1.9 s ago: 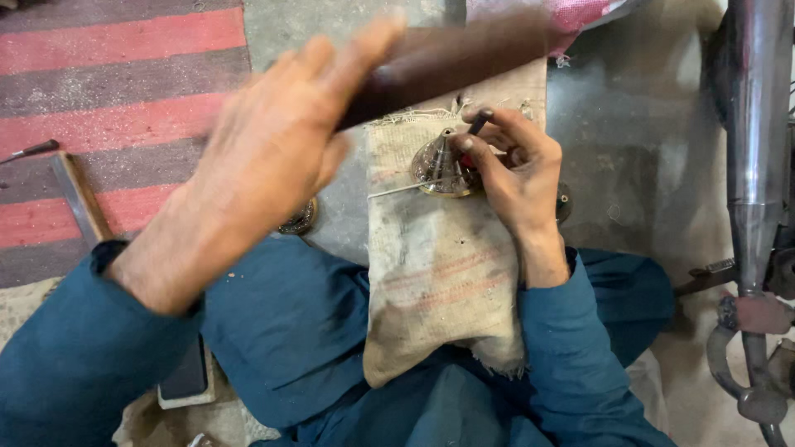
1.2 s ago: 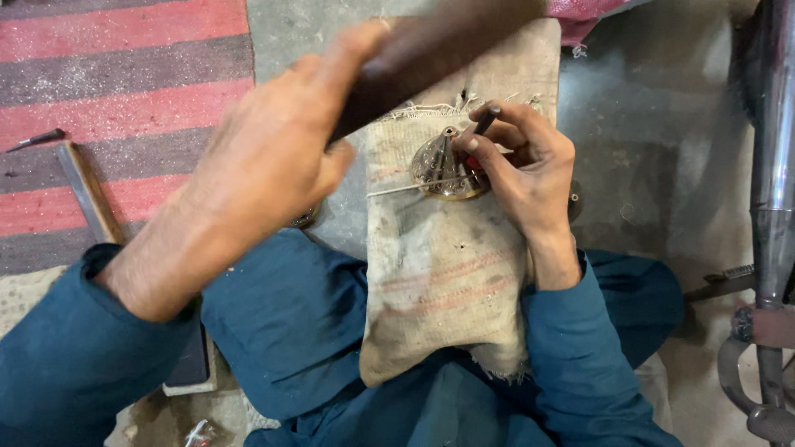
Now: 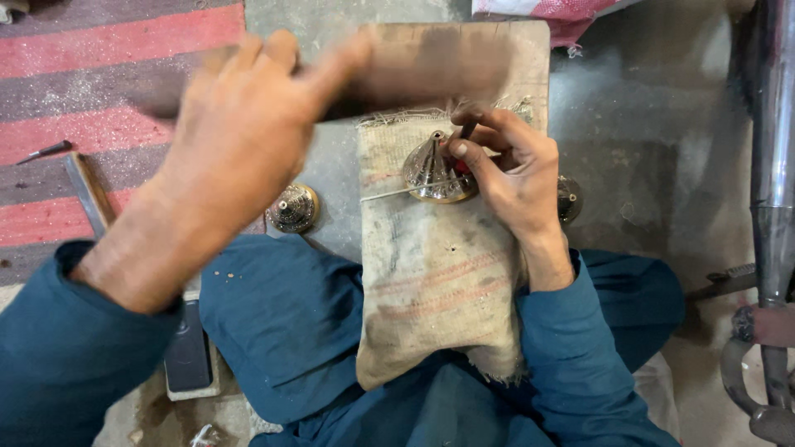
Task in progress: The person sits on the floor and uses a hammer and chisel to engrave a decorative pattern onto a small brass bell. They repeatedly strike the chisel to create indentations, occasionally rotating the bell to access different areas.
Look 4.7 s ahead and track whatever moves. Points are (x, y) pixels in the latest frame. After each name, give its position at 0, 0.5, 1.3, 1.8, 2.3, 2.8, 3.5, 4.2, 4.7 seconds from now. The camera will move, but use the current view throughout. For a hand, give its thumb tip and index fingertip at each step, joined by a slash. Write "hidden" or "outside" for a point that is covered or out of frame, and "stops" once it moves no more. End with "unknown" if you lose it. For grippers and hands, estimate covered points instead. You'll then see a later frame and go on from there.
dark wooden mallet bar: (325, 81) (364, 54) (343, 90) (330, 80) (354, 63) (318, 63) (371, 19) (289, 218) (293, 284)
small dark metal chisel: (462, 139) (468, 127) (469, 130) (469, 134) (472, 129) (471, 129) (474, 120) (564, 97) (582, 171)
conical engraved brass bell: (440, 171) (440, 171) (440, 171) (440, 171) (440, 171) (440, 171) (440, 171) (440, 171) (453, 158)
left hand: (295, 105)/(364, 38) (318, 112)/outside (309, 139)/(330, 48) (306, 97)/(368, 40) (319, 103)/(368, 23) (315, 67)/(366, 29) (318, 70)/(374, 2) (282, 248)/(294, 190) (489, 189)/(463, 114)
right hand: (459, 144)/(461, 115) (464, 136)/(469, 112) (467, 136)/(468, 108) (463, 136)/(469, 108) (466, 135)/(470, 112) (464, 132)/(468, 113) (468, 127)/(470, 104) (566, 94)/(571, 79) (576, 168)/(590, 156)

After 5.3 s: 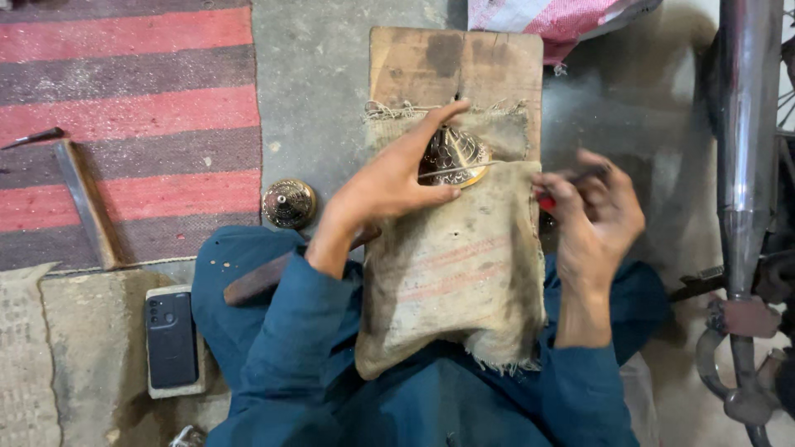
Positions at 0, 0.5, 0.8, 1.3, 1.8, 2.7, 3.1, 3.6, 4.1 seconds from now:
dark wooden mallet bar: (298, 264) (305, 259) (306, 198) (276, 109) (311, 95) (276, 83) (276, 77) (342, 54) (339, 76)
small dark metal chisel: (571, 180) (461, 133) (456, 136) (455, 138) (456, 133) (459, 134) (463, 132) (463, 130) (469, 131)
left hand: (460, 198)/(468, 100) (323, 287)/(322, 245) (323, 225)/(306, 171) (307, 117)/(353, 66) (324, 129)/(352, 45) (319, 86)/(363, 41) (315, 78)/(360, 32) (330, 96)/(360, 16) (325, 128)/(352, 36)
right hand: (558, 178)/(580, 152) (456, 138)/(459, 108) (449, 138)/(461, 110) (451, 134)/(458, 112) (448, 136)/(460, 109) (454, 136)/(461, 107) (458, 135)/(472, 103) stops

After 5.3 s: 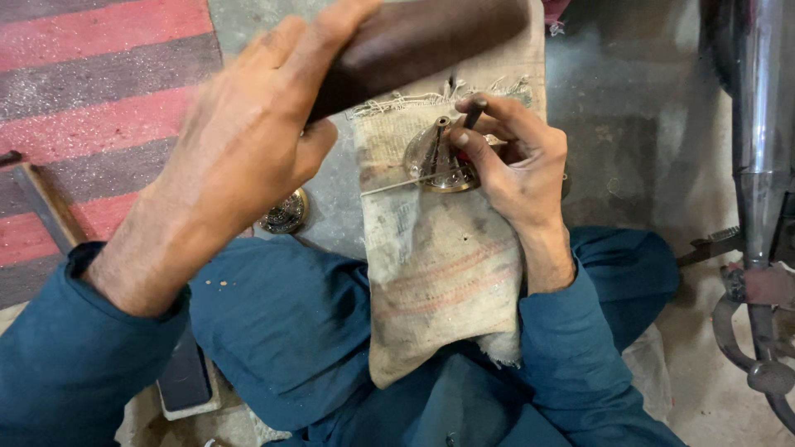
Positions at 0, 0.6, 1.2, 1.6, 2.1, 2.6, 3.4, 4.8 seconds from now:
dark wooden mallet bar: (354, 68) (307, 75) (243, 56) (357, 59) (376, 53) (332, 53) (324, 40) (313, 289)
small dark metal chisel: (466, 128) (475, 120) (478, 114) (477, 115) (473, 117) (472, 116) (473, 115) (532, 87)
left hand: (327, 119)/(368, 0) (303, 78)/(382, 7) (294, 62)/(355, 13) (324, 114)/(369, 7) (336, 110)/outside (313, 68)/(400, 0) (319, 39)/outside (361, 285)/(336, 212)
right hand: (459, 133)/(466, 102) (469, 124)/(479, 86) (471, 120)/(474, 84) (470, 122)/(474, 93) (466, 125)/(473, 93) (464, 125)/(468, 93) (468, 125)/(468, 91) (532, 78)/(535, 64)

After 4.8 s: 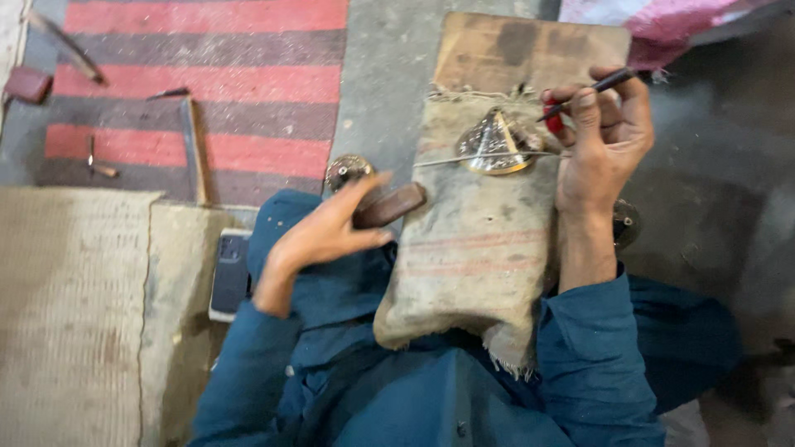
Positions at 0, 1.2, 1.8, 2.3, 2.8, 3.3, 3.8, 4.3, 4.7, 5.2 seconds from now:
dark wooden mallet bar: (348, 227) (349, 221) (361, 142) (372, 77) (345, 82) (380, 63) (350, 67) (417, 25) (390, 67) (397, 56)
small dark metal chisel: (586, 93) (531, 114) (509, 116) (510, 116) (507, 120) (505, 115) (507, 116) (518, 112) stops
left hand: (389, 240)/(388, 173) (405, 199)/(398, 134) (369, 179)/(365, 122) (361, 89)/(404, 36) (361, 88)/(403, 45) (356, 77)/(406, 23) (362, 71)/(416, 13) (378, 60)/(432, 1) (370, 114)/(400, 24) (380, 93)/(421, 9)
right hand: (586, 83)/(594, 74) (528, 115)/(533, 94) (504, 117)/(517, 95) (503, 119)/(516, 101) (502, 120)/(512, 96) (500, 119)/(509, 95) (502, 117)/(512, 90) (510, 116)/(523, 94) stops

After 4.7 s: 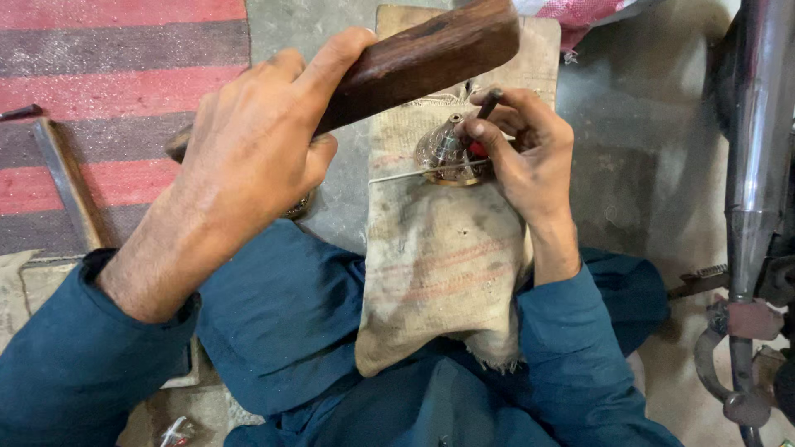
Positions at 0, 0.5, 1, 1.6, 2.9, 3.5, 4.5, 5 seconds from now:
dark wooden mallet bar: (354, 89) (368, 80) (335, 78) (332, 57) (374, 51) (363, 50) (370, 35) (419, 4)
left hand: (324, 138)/(355, 34) (337, 115)/(384, 19) (329, 88)/(381, 21) (331, 65)/(388, 15) (346, 109)/(363, 1) (342, 72)/(405, 1) (342, 65)/outside (365, 67)/outside

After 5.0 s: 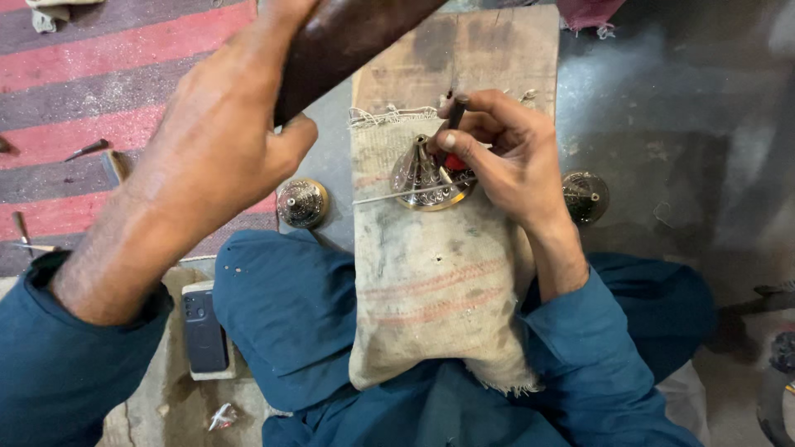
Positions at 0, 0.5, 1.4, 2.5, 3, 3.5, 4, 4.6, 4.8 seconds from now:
dark wooden mallet bar: (317, 56) (282, 97) (290, 280) (271, 183) (216, 165) (254, 150) (201, 156) (248, 126) (178, 137)
small dark metal chisel: (451, 127) (483, 102) (582, 132) (438, 147) (439, 144) stops
conical engraved brass bell: (430, 175) (430, 175) (450, 156) (424, 174) stops
left hand: (296, 113)/(324, 2) (264, 139)/(293, 50) (474, 203)/(468, 108) (299, 213)/(284, 138) (262, 144)/(298, 85) (264, 148)/(292, 86) (265, 128)/(294, 80) (283, 146)/(282, 47) (256, 105)/(297, 54)
right hand: (446, 136)/(448, 107) (484, 106)/(482, 84) (588, 124)/(598, 106) (431, 148)/(440, 122) (433, 148)/(441, 123) (433, 148)/(441, 122) (435, 147)/(441, 119) stops

